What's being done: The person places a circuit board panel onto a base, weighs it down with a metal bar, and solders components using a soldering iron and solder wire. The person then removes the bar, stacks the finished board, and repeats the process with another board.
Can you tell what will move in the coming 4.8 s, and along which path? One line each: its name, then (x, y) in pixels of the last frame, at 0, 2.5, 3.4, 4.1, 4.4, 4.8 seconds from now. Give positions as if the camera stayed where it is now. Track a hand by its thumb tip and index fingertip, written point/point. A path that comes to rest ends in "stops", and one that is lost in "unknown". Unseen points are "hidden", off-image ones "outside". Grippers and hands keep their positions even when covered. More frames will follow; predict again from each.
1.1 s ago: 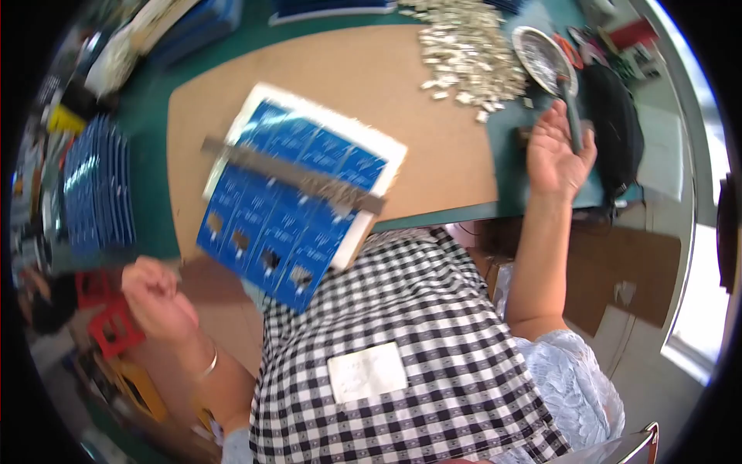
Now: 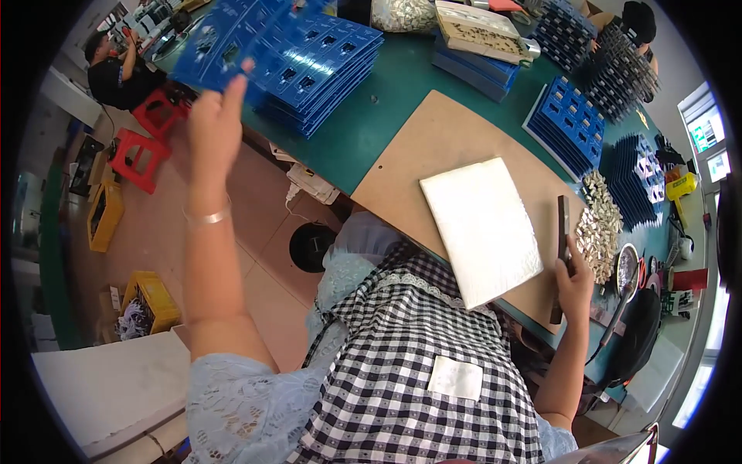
blue circuit board panel: (238, 41) (311, 49) stops
blue circuit board panel: (573, 117) (573, 117) (573, 117) (573, 117) (573, 117) (559, 130)
white foam base with brown backing: (481, 230) (494, 241) (578, 106) (573, 109) (580, 108) (580, 69)
thin silver solder wire: hidden hidden hidden (479, 139) (494, 139) hidden
right hand: (560, 264)/(571, 236) (516, 284)/(531, 271) (605, 129)/(604, 133) (595, 131)/(598, 138) (603, 130)/(605, 133) (627, 116)/(622, 109)

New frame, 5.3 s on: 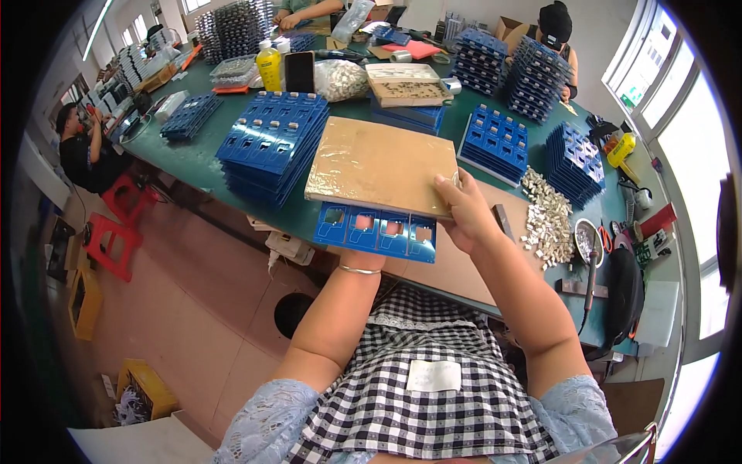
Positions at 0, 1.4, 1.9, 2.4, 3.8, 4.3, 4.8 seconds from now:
blue circuit board panel: (378, 226) (436, 272) (419, 243) (416, 244) (413, 245) (418, 239) (418, 239)
white foam base with brown backing: (383, 166) (449, 262) (435, 236) (431, 237) stops
long dark metal bar: (507, 232) (507, 232) (507, 232) (507, 232) (447, 207) (428, 217) (428, 217)
thin silver solder wire: hidden (381, 258) (375, 227) (375, 229) hidden hidden hidden
left hand: (391, 170)/(416, 146) (466, 284)/(484, 264) (448, 256)/(465, 243) (444, 260)/(462, 249) (423, 261)/(429, 249) (407, 256)/(418, 247) (383, 232)/(387, 220)
right hand: (439, 174)/(444, 168) (477, 326)/(473, 289) (470, 301)/(451, 288) (459, 243)/(437, 214) (459, 231)/(466, 219) (500, 235)/(500, 223) (596, 302)/(591, 279)

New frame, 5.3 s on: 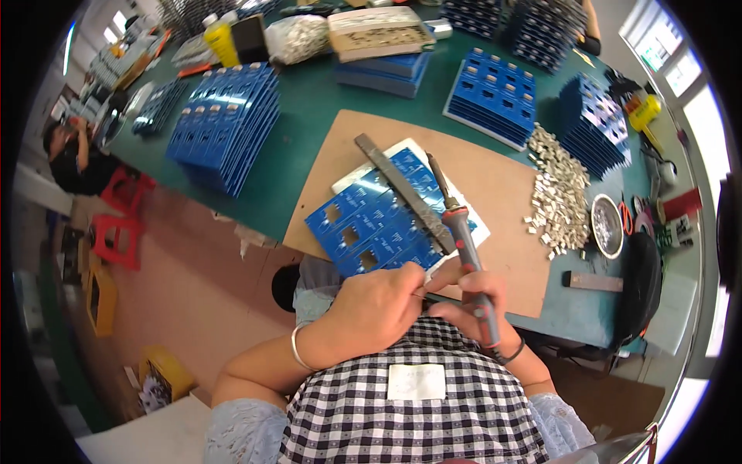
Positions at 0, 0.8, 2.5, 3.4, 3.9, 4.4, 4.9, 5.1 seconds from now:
grey and red soldering iron: (466, 249) (563, 161) (422, 195) (422, 192) (438, 206) (424, 214) stops
thin silver solder wire: (434, 296) (324, 218) (358, 206) (357, 194) (358, 215) (362, 220) (362, 214) (361, 211)
left hand: (416, 293)/(413, 286) (313, 228)/(310, 228) (344, 216)/(338, 221) (343, 203)/(341, 202) (345, 224)/(340, 227) (350, 231)/(344, 233) (348, 225)/(345, 226) (347, 220)/(347, 221)
right hand: (426, 311)/(450, 291) (607, 188)/(594, 154) (448, 213)/(453, 211) (446, 217)/(447, 205) (461, 231)/(464, 218) (450, 243)/(451, 226) stops

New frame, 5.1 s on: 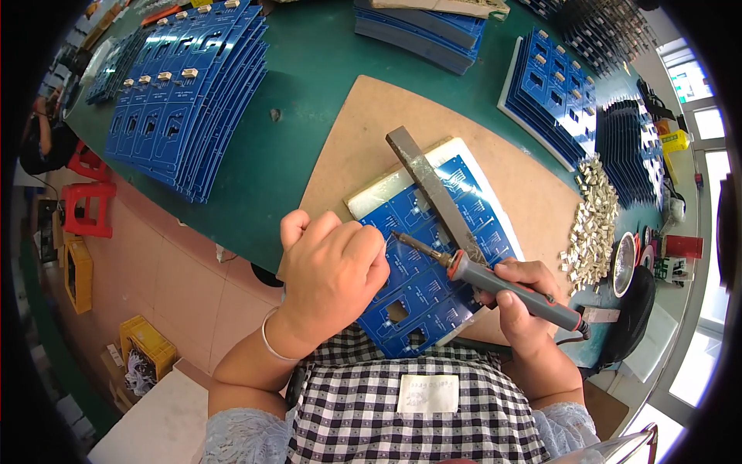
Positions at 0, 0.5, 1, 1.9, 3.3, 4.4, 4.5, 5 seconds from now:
grey and red soldering iron: (487, 278) (510, 293) (508, 303) (501, 294) (503, 312) (507, 312) (488, 317) (515, 318)
thin silver solder wire: (387, 238) (392, 265) (413, 266) (409, 253) (410, 273) (457, 352) (446, 342) (392, 293)
left hand: (366, 246)/(368, 255) (377, 267)/(377, 272) (391, 273)/(396, 282) (386, 256)/(391, 265) (387, 277)/(394, 286) (428, 349)/(441, 347) (440, 356)/(454, 356) (366, 304)/(368, 307)
right hand: (495, 296)/(496, 271) (518, 309)/(520, 285) (511, 320)/(515, 297) (506, 308)/(509, 284) (511, 328)/(511, 303) (486, 374)/(506, 343) (457, 370)/(483, 351) (524, 350)/(516, 309)

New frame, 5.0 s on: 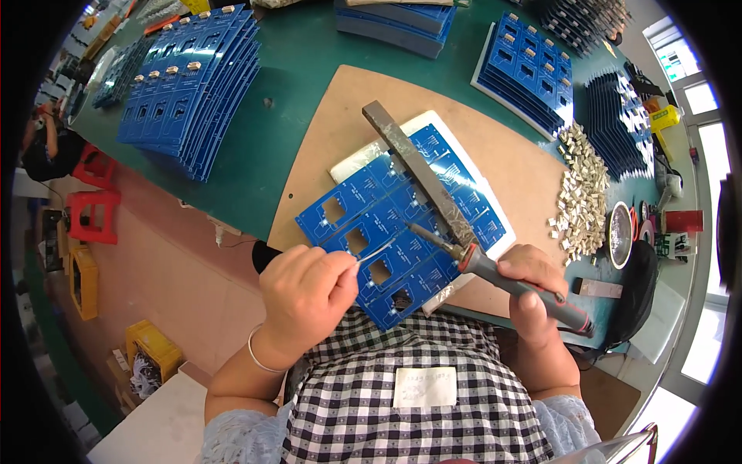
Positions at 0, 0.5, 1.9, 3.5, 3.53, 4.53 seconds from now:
grey and red soldering iron: (499, 274) (488, 269) (501, 287) (514, 296) (513, 297) (500, 294)
thin silver solder wire: (373, 254) (380, 242) (403, 256) (406, 267) (406, 268) (409, 260)
left hand: (349, 267)/(350, 267) (351, 250)/(350, 254) (375, 266)/(378, 269) (380, 275)/(382, 279) (382, 276)/(383, 279) (390, 266)/(394, 269)
right hand: (512, 307)/(500, 266) (507, 282)/(492, 261) (510, 300)/(505, 279) (525, 308)/(519, 290) (526, 310)/(521, 292) (508, 306)/(503, 285)

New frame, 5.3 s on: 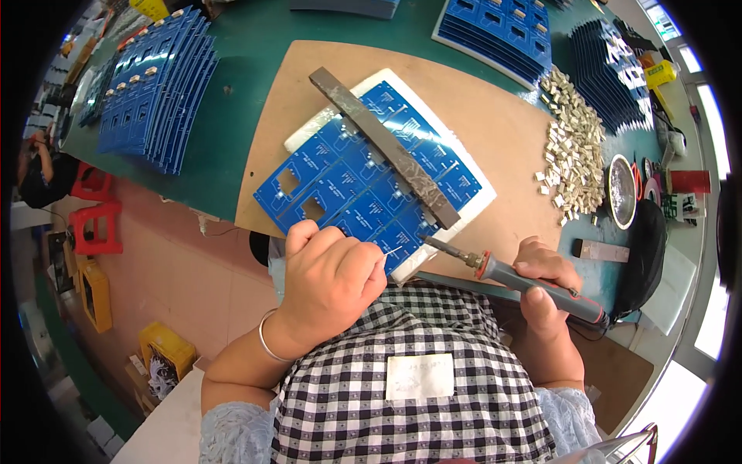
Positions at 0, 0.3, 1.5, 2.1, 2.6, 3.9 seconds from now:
grey and red soldering iron: (512, 277) (508, 281) (505, 274) (507, 290) (503, 287) (501, 288)
left hand: (372, 254)/(372, 261) (374, 252)/(379, 261) (365, 234)/(374, 235) (383, 263)/(385, 272) (386, 257)/(382, 271) (385, 275)/(389, 273)
right hand: (526, 297)/(520, 269) (515, 296)/(511, 271) (512, 284)/(507, 261) (518, 302)/(511, 278) (512, 301)/(506, 277) (509, 298)/(504, 278)

